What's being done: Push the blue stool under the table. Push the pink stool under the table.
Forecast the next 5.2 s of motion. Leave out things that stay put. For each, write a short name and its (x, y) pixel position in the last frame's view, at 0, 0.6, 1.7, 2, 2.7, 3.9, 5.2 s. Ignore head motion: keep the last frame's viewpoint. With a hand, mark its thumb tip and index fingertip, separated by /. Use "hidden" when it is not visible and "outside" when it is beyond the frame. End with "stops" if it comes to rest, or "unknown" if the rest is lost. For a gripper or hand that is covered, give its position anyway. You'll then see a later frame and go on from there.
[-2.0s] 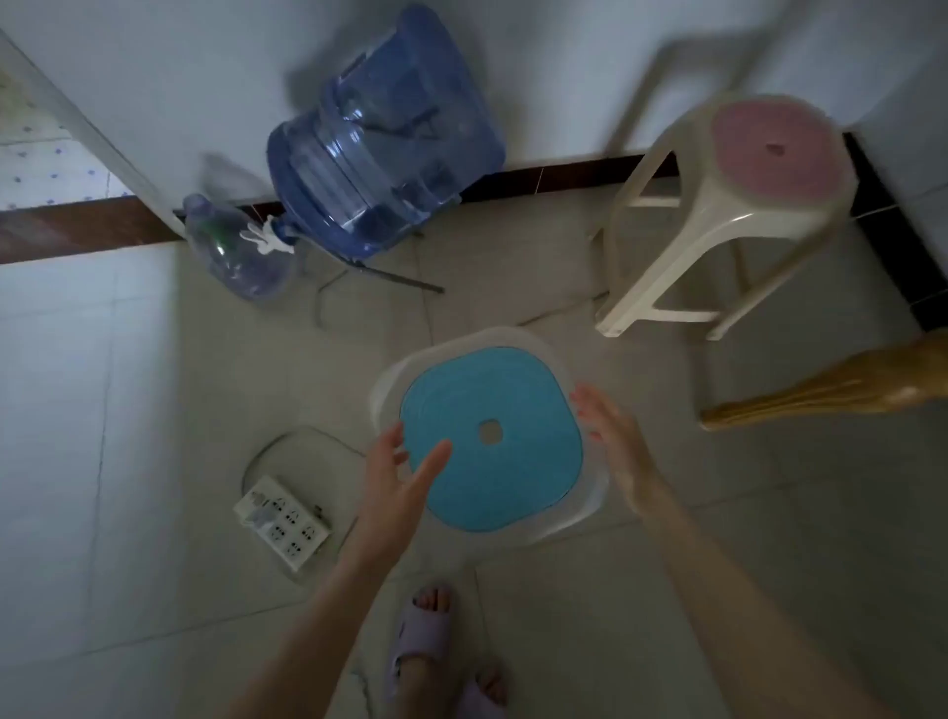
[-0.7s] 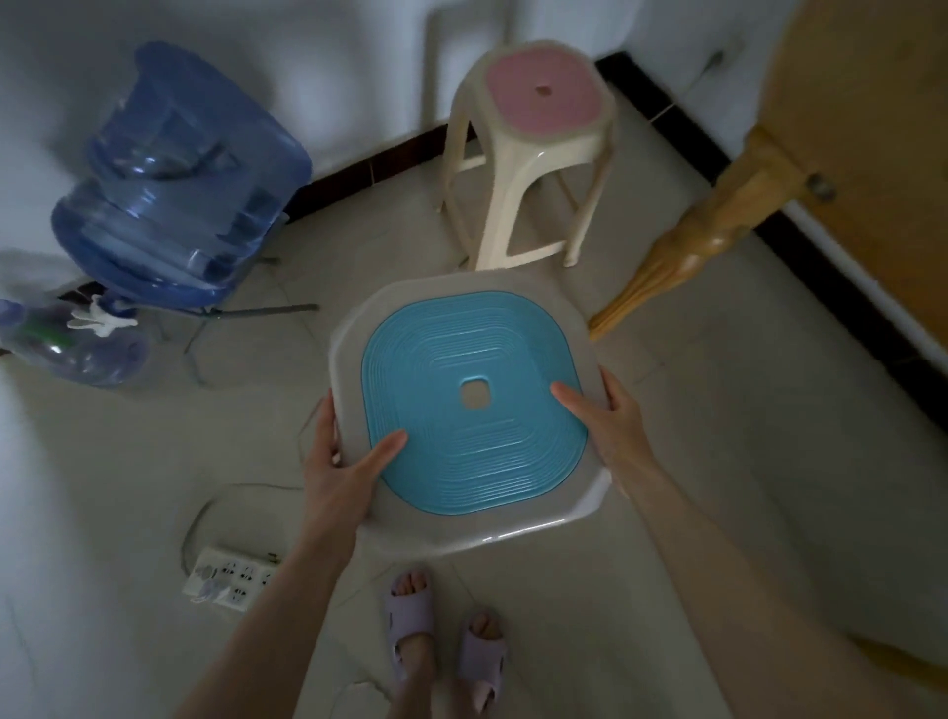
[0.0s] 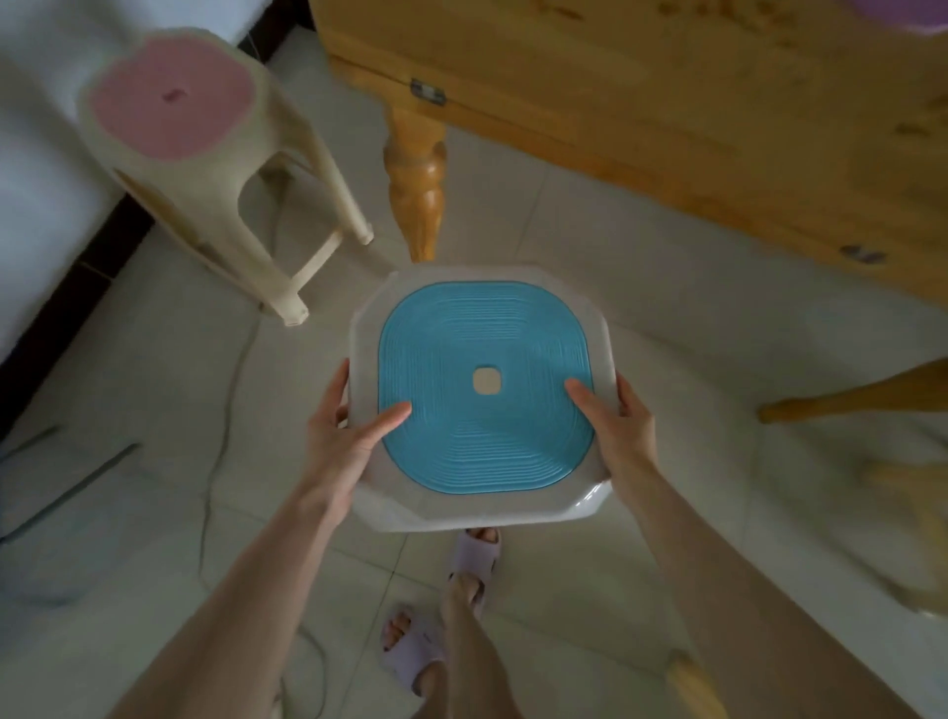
gray stool with blue seat: (484, 391) (539, 336) (546, 278) (545, 281) (545, 282) (506, 280) (506, 280)
cream stool with pink seat: (204, 148) (204, 148) (204, 148) (204, 148) (204, 148) (204, 148) (193, 130)
left hand: (415, 408)/(363, 353) (494, 322)/(457, 282) (508, 251)/(481, 229) (509, 282)/(470, 257) (505, 275)/(467, 248) (113, 187)/(99, 167) (110, 61)/(101, 47)
right hand: (566, 380)/(590, 366) (609, 329)/(625, 324) (598, 276)/(622, 278) (576, 305)/(619, 305) (581, 303)/(632, 303) (212, 164)/(248, 183) (168, 72)/(240, 92)

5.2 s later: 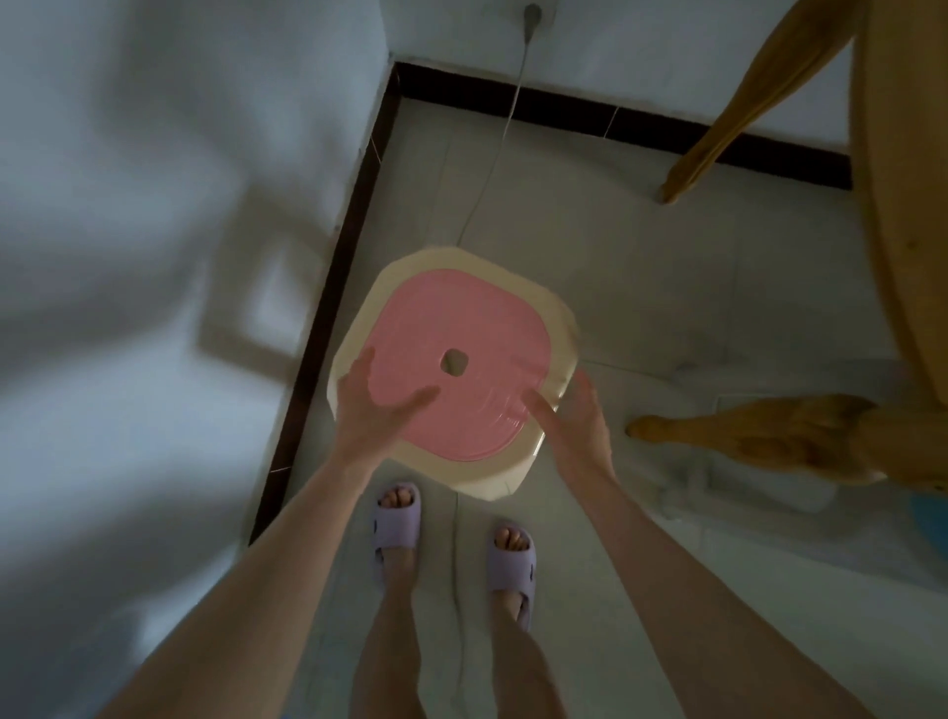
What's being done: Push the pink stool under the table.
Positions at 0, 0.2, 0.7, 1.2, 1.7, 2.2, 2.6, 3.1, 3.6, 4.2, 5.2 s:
cream stool with pink seat: (453, 366) (459, 372) (466, 383) (483, 355) (518, 273) (561, 231) (615, 219) (682, 207) (703, 220) (709, 210) (719, 184)
left hand: (445, 389)/(395, 343) (435, 377)/(369, 323) (411, 358)/(374, 297) (409, 310)/(389, 252) (448, 186)/(430, 128) (526, 121)/(512, 65) (599, 112)/(598, 68) (692, 95)/(712, 57) (723, 115)/(738, 87) (738, 116)/(753, 87) (724, 114)/(733, 75)
right hand: (518, 387)/(567, 358) (513, 383)/(567, 356) (511, 377)/(581, 368) (531, 341)/(605, 337) (577, 243)/(656, 250) (628, 193)/(694, 215) (675, 191)/(732, 225) (730, 192)/(767, 242) (751, 215)/(778, 278) (759, 215)/(783, 280) (735, 203)/(756, 275)

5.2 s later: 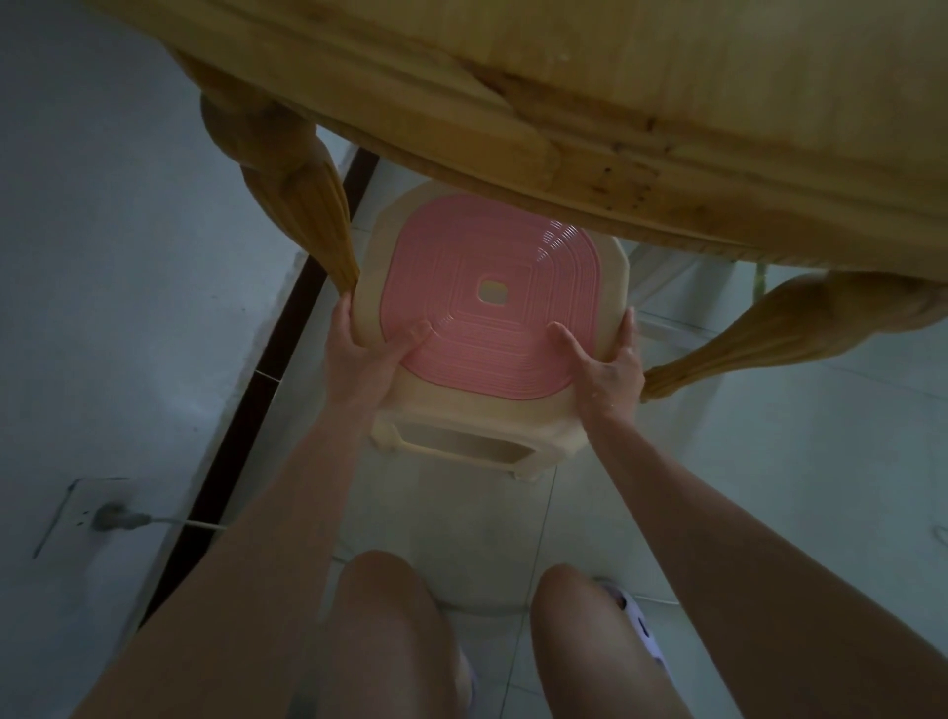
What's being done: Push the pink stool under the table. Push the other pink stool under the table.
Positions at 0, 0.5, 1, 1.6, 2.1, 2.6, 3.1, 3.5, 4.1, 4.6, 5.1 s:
cream stool with pink seat: (487, 317) (491, 327) (678, 425) (678, 425) (678, 425) hidden hidden hidden hidden hidden hidden
left hand: (429, 317)/(349, 282) (446, 337)/(346, 293) (559, 486)/(283, 403) unknown
right hand: (553, 321)/(629, 303) (575, 344)/(645, 315) (714, 422)/(713, 349) unknown

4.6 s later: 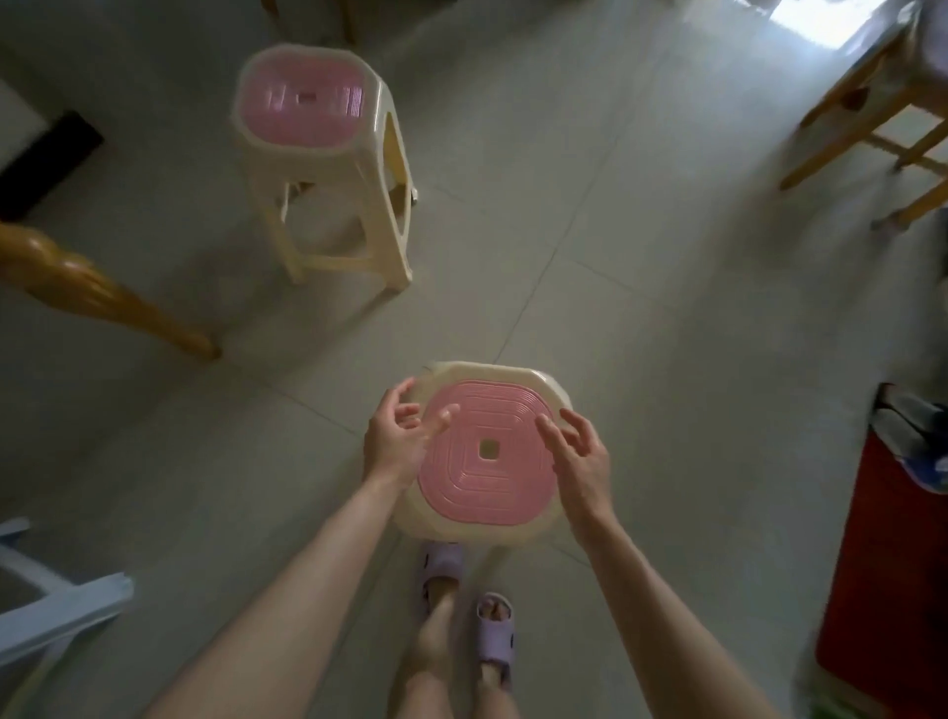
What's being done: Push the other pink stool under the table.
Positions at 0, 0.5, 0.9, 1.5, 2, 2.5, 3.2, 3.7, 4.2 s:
cream stool with pink seat: (487, 452) (487, 452) (494, 442) (427, 447) (249, 474) (141, 488) (58, 461) (33, 449) (26, 453)
left hand: (456, 402)/(412, 374) (438, 440)/(380, 415) (441, 446)/(405, 425) (347, 483)/(317, 462) (106, 556)/(78, 548) outside outside outside outside
right hand: (536, 415)/(553, 402) (520, 439)/(573, 413) (525, 443)/(576, 407) (454, 442)/(495, 386) (224, 455)/(260, 381) (70, 461)/(97, 384) outside outside outside

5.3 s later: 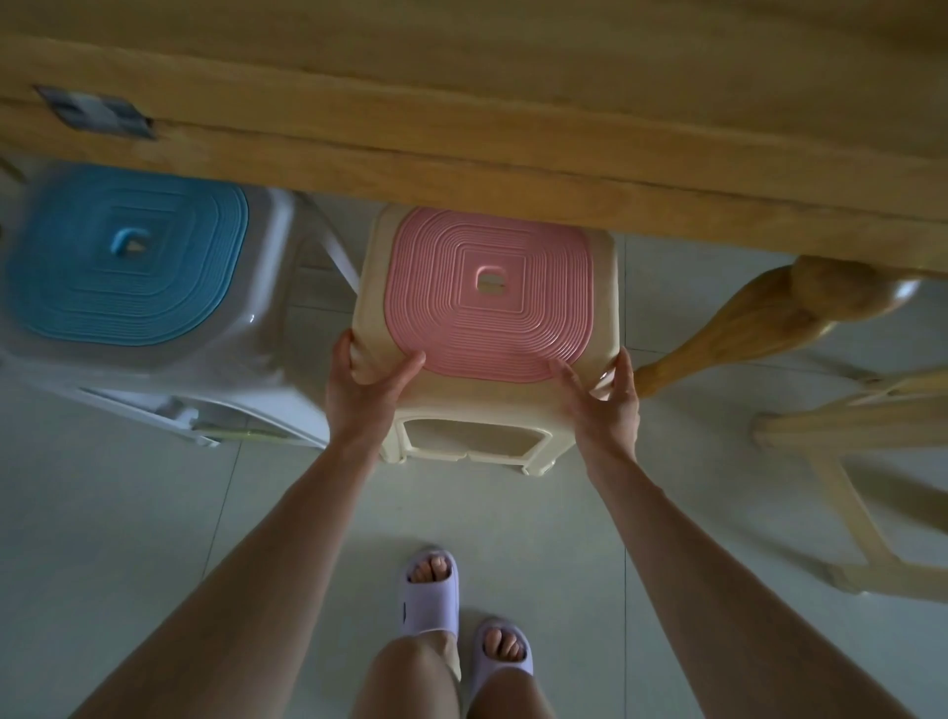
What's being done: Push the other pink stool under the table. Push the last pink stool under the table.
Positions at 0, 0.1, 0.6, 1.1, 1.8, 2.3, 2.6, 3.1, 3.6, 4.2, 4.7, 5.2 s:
cream stool with pink seat: (486, 319) (485, 318) (484, 322) (873, 163) stops
cream stool with pink seat: (881, 460) (881, 460) (881, 460) (881, 460) (881, 460) (881, 460) (881, 460) (881, 460) outside outside outside (930, 226)
left hand: (429, 353)/(378, 329) (429, 350)/(376, 326) (437, 364)/(368, 334) (587, 499)/(432, 383) unknown
right hand: (552, 358)/(603, 343) (552, 356)/(605, 340) (572, 371)/(641, 353) (937, 476)/(941, 425) unknown

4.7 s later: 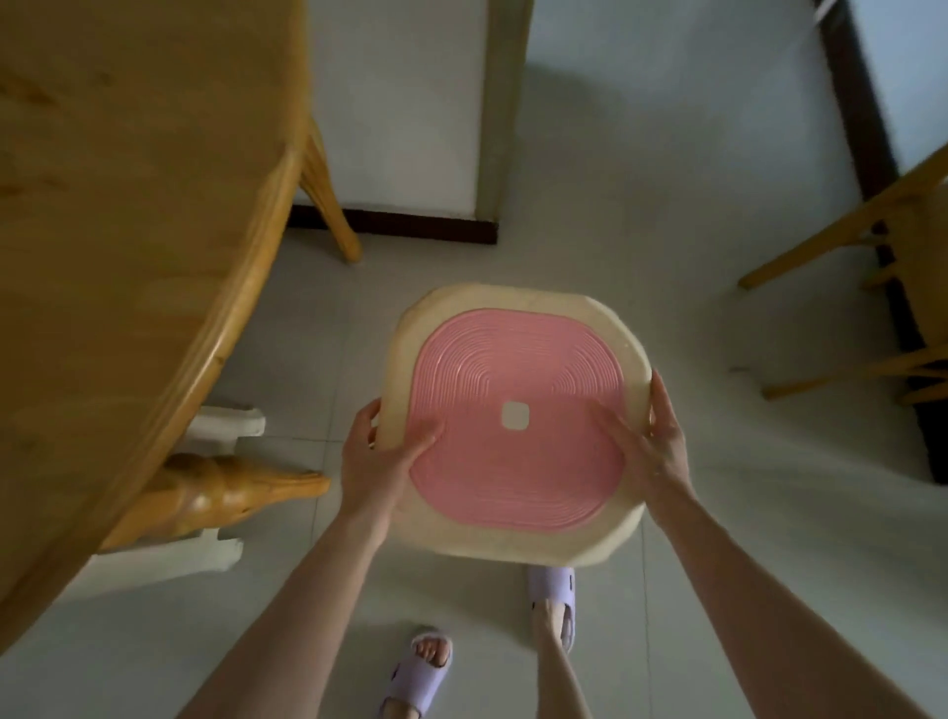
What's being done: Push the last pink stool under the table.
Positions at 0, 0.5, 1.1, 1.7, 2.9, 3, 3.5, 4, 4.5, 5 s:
cream stool with pink seat: (515, 421) (453, 364) (403, 345) (380, 325) (352, 318) (351, 316) (335, 308) (331, 308) stops
left hand: (442, 424)/(399, 399) (386, 385)/(340, 395) (353, 379)/(316, 404) (360, 361)/(332, 401) (385, 350)/(347, 402) (384, 349)/(347, 398) (370, 339)/(335, 390) (365, 340)/(331, 391) (360, 337)/(325, 389) (370, 332)/(332, 389)
right hand: (591, 407)/(645, 363) (496, 306)/(523, 259) (405, 273)/(415, 236) (373, 261)/(354, 233) (396, 278)/(399, 248) (395, 275)/(395, 251) (373, 261)/(370, 236) (368, 261)/(365, 233) (364, 257)/(358, 229) (375, 264)/(367, 230)

